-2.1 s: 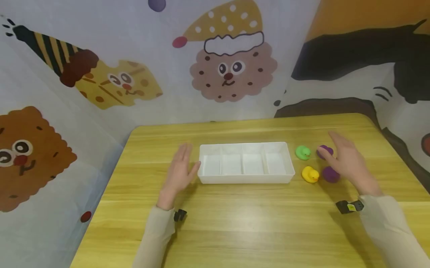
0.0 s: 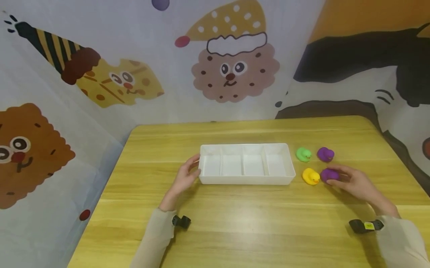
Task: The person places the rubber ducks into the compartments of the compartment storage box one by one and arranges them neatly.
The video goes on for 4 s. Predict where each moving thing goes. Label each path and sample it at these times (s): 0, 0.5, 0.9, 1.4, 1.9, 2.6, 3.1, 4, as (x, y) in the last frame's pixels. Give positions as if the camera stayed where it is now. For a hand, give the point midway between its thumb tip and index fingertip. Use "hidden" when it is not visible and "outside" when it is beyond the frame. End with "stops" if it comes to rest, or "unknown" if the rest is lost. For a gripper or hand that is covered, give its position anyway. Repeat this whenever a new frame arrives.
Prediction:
purple rubber duck: (330, 176) (329, 174) (330, 170) (326, 166) (322, 160) (312, 154) (309, 149) (295, 140)
right hand: (331, 175) (332, 173) (331, 171) (327, 165) (321, 161) (312, 153) (309, 148) (295, 140)

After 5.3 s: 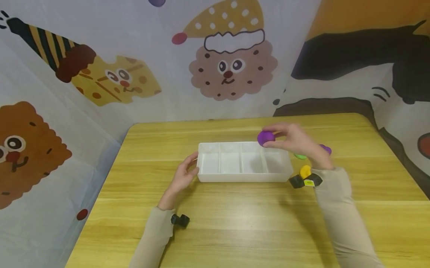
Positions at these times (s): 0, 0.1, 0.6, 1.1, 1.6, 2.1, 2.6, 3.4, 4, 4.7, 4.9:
purple rubber duck: (266, 138) (265, 139) (253, 139) (241, 141) (228, 143) (218, 145) (212, 145) (210, 150) (210, 154) (208, 156) (208, 157)
right hand: (266, 138) (264, 138) (253, 138) (239, 142) (226, 144) (215, 145) (208, 145) (206, 150) (207, 156) (205, 159) (205, 161)

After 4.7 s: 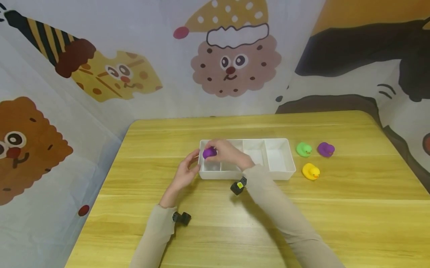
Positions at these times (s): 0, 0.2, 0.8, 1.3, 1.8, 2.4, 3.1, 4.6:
right hand: (206, 157) (206, 158) (207, 163) (207, 164) (207, 164) (204, 156) (208, 148) (234, 136)

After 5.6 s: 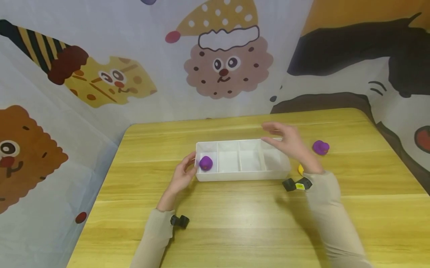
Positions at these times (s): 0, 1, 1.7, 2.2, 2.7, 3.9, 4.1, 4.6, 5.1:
yellow rubber duck: (301, 170) (301, 170) (301, 170) (306, 170) (306, 169) (310, 155) (311, 152) (312, 144) (302, 141)
right hand: (264, 133) (293, 143) (306, 159) (307, 166) (308, 167) (314, 154) (315, 150) (315, 142) (306, 140)

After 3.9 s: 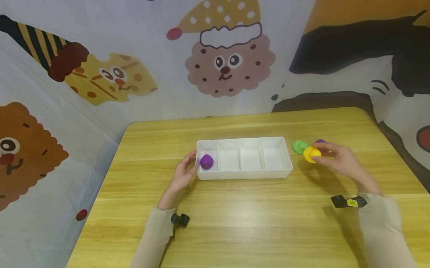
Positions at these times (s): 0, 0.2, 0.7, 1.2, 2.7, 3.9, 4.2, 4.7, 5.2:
yellow rubber duck: (312, 154) (314, 151) (314, 144) (304, 140) (271, 137) (244, 140) (240, 142) (235, 146) (232, 152)
right hand: (315, 153) (317, 149) (317, 141) (308, 139) (273, 135) (246, 138) (241, 141) (235, 146) (232, 152)

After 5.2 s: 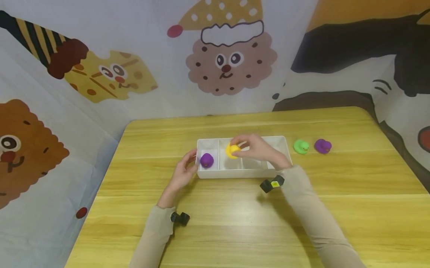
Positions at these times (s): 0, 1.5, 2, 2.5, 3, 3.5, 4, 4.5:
yellow rubber duck: (233, 151) (229, 157) (228, 160) stops
right hand: (232, 151) (227, 160) (225, 163) (225, 165) (228, 165) (231, 165) (226, 163) (222, 154)

